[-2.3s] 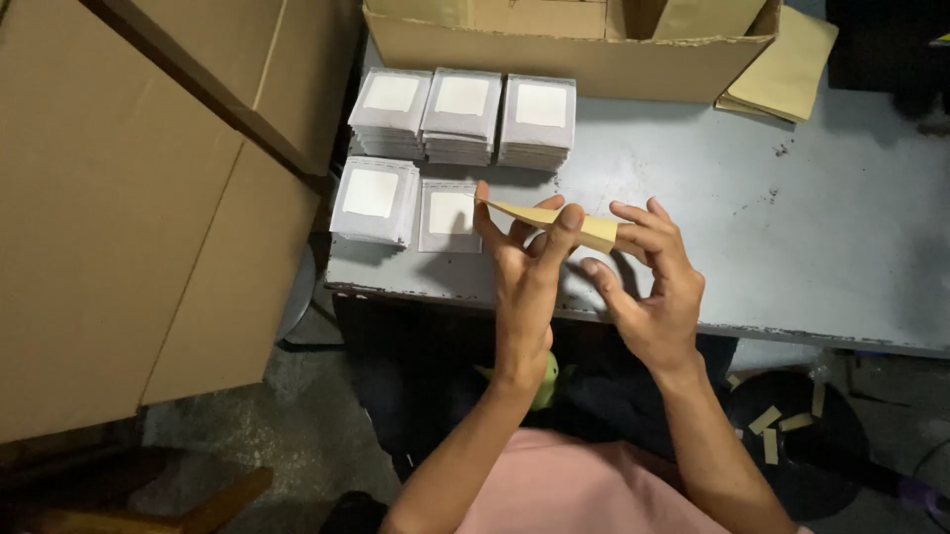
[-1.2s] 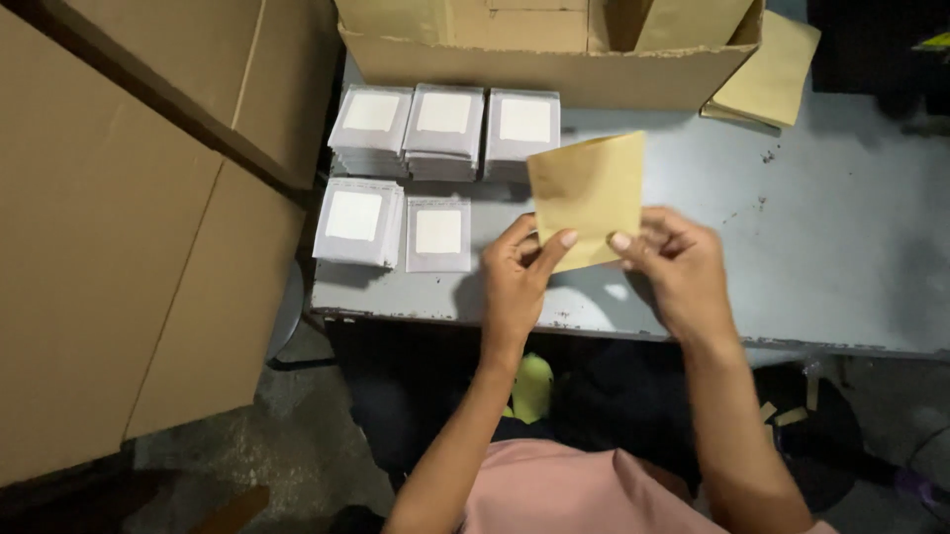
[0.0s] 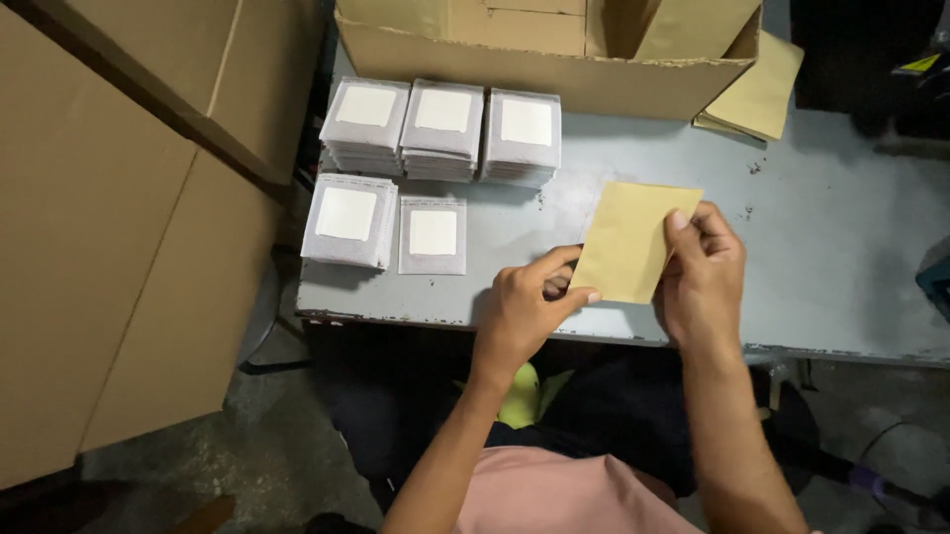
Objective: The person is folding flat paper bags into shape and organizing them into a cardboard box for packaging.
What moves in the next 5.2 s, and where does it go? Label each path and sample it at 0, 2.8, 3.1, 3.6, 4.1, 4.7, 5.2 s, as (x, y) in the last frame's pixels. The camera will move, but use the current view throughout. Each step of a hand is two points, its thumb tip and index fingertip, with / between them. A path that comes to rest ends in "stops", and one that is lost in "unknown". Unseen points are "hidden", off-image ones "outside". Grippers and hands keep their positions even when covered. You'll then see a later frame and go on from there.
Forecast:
tan paper bag: (634, 242) outside outside outside outside stops
tan paper bag: (763, 89) (763, 89) (763, 89) (763, 89) (763, 89) (763, 89) (796, 50)
left hand: (587, 297)/(584, 255) outside outside outside outside (608, 221)/(628, 204) (592, 235)/(602, 218)
right hand: (675, 212)/(664, 213) outside outside unknown

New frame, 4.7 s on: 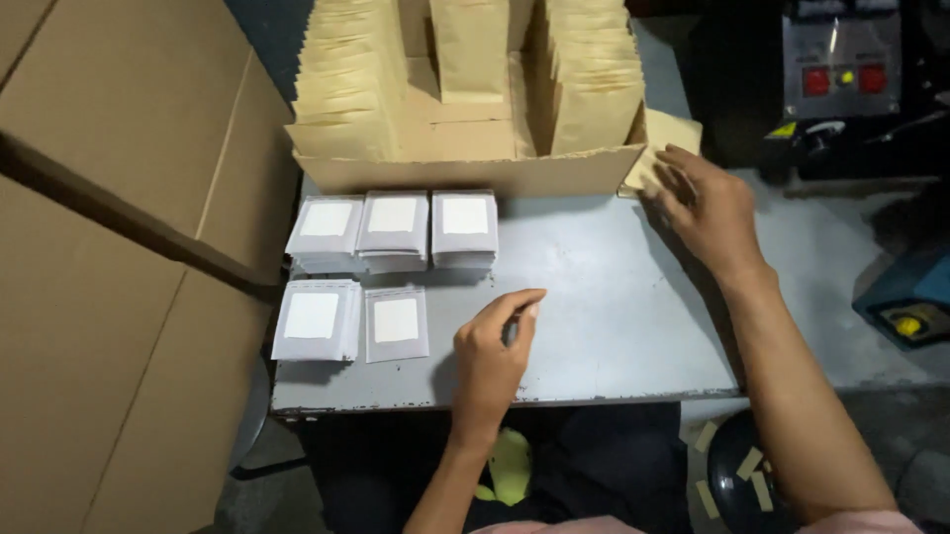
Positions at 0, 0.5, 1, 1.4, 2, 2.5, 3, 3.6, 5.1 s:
tan paper bag: (668, 144) (668, 148) (587, 251) (502, 297) (523, 293) (508, 297) (547, 259) (518, 294) (498, 300)
left hand: (531, 308)/(546, 291) (523, 320)/(531, 304) (513, 313)/(495, 276) (485, 304)/(480, 292) (490, 306)/(494, 300) (478, 315)/(502, 320) (511, 316)/(500, 282) (492, 323)/(499, 336) (474, 304)/(478, 306)
right hand: (666, 188)/(661, 155) (669, 186)/(656, 174) (646, 260)/(668, 235) (568, 296)/(568, 277) (579, 306)/(592, 293) (611, 288)/(583, 292) (572, 303)/(586, 268) (581, 293)/(584, 296) (561, 316)/(582, 285)

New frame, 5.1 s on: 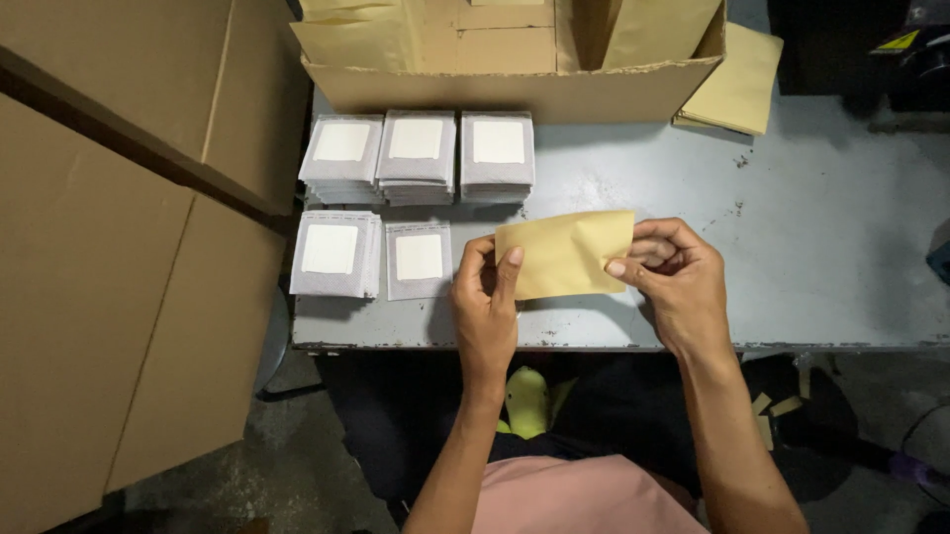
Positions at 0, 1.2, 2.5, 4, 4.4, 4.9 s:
tan paper bag: (566, 255) (573, 256) (600, 243) (423, 290) (301, 327) (269, 338)
white flat sachet: (419, 260) (419, 260) (419, 260) (419, 260) (467, 252) (533, 242)
left hand: (511, 250)/(514, 252) (513, 252)/(518, 250) (548, 264)/(524, 226) (434, 344)/(321, 263) (317, 353)/(222, 286) (269, 361)/(207, 302)
right hand: (605, 265)/(630, 231) (615, 247)/(603, 248) (662, 230)/(637, 239) (541, 304)/(537, 297) (410, 370)/(374, 308) (479, 298)/(487, 307)

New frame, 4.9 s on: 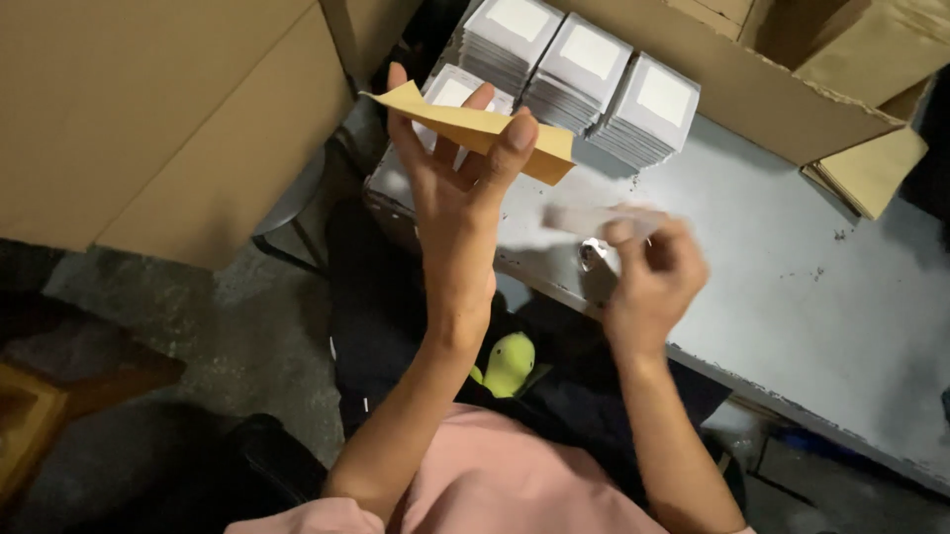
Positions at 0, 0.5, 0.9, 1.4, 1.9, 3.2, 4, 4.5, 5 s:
tan paper bag: (475, 129) (491, 153) (504, 154) (548, 168) (620, 171) (663, 215) (680, 219) (764, 28) outside
white flat sachet: (601, 223) (669, 224) (644, 202) hidden hidden hidden hidden hidden hidden
left hand: (520, 135)/(401, 69) (522, 143)/(433, 97) (533, 161)/(427, 99) (593, 166)/(474, 110) (673, 120)/(579, 101) (660, 212)/(645, 212) (798, 112)/(744, 55) outside outside
right hand: (617, 220)/(621, 233) (675, 228)/(709, 238) (626, 203)/(657, 215) (636, 200)/(650, 200) (685, 193)/(801, 156) (680, 244)/(709, 180) (784, 159)/(779, 152) outside outside

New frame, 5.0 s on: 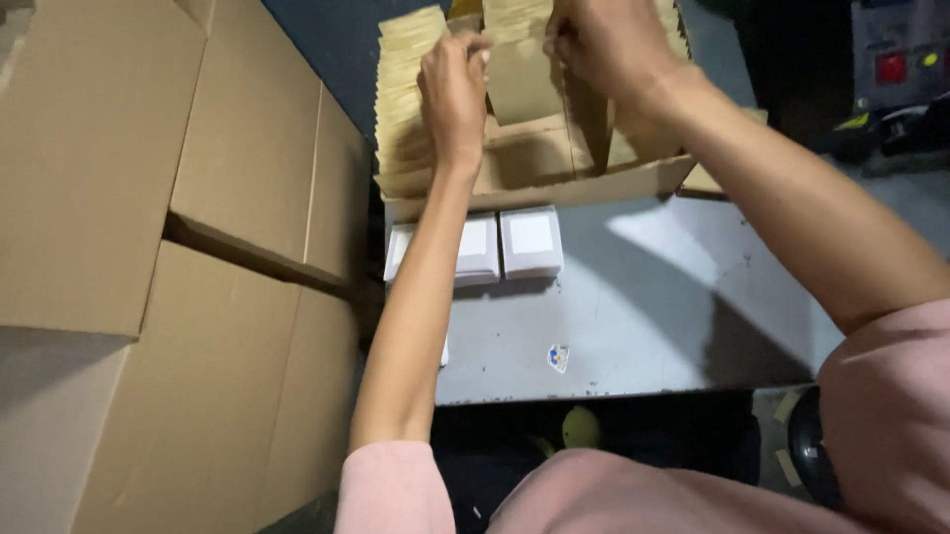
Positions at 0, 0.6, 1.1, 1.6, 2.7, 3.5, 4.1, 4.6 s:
tan paper bag: (704, 181) (704, 181) (704, 181) (704, 181) (704, 181) (720, 155) (609, 298) (546, 315)
left hand: (485, 55)/(492, 44) (490, 55)/(498, 40) (490, 61)/(495, 32) (487, 51)/(491, 21) (540, 328)/(539, 316) (534, 333)/(536, 324) (533, 341)/(516, 305) (498, 326)/(500, 322)
right hand: (565, 37)/(558, 41) (572, 38)/(570, 39) (573, 30)/(570, 31) (599, 4)/(581, 1) (713, 203)/(705, 179) (710, 200)/(700, 193) (652, 291)/(664, 277) (589, 300)/(584, 295)

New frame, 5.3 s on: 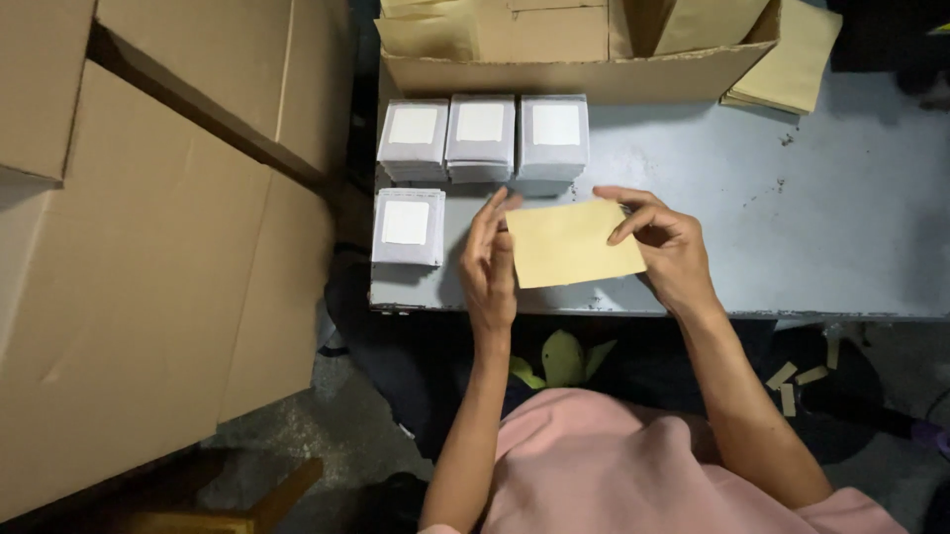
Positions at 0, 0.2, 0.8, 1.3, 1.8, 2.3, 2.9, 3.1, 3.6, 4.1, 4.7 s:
tan paper bag: (574, 243) (572, 237) (566, 225) (576, 206) (577, 216) (554, 213) (558, 216) (561, 218) (576, 217) (573, 220) (597, 205)
left hand: (510, 237)/(506, 200) (526, 238)/(499, 199) (528, 235)/(506, 211) (573, 261)/(544, 233) (565, 255)/(548, 252) (529, 235)/(523, 249) (515, 231)/(514, 247) (515, 231)/(513, 248) (528, 231)/(524, 245) (520, 233)/(524, 243) (541, 241)/(531, 218)
right hand: (600, 245)/(611, 243) (627, 226)/(610, 225) (609, 226)/(614, 210) (602, 247)/(625, 222) (618, 229)/(631, 226) (608, 221)/(612, 211) (602, 235)/(633, 216) (601, 236)/(625, 213) (608, 227)/(620, 225) (621, 229)/(611, 236) (660, 211)/(639, 225)

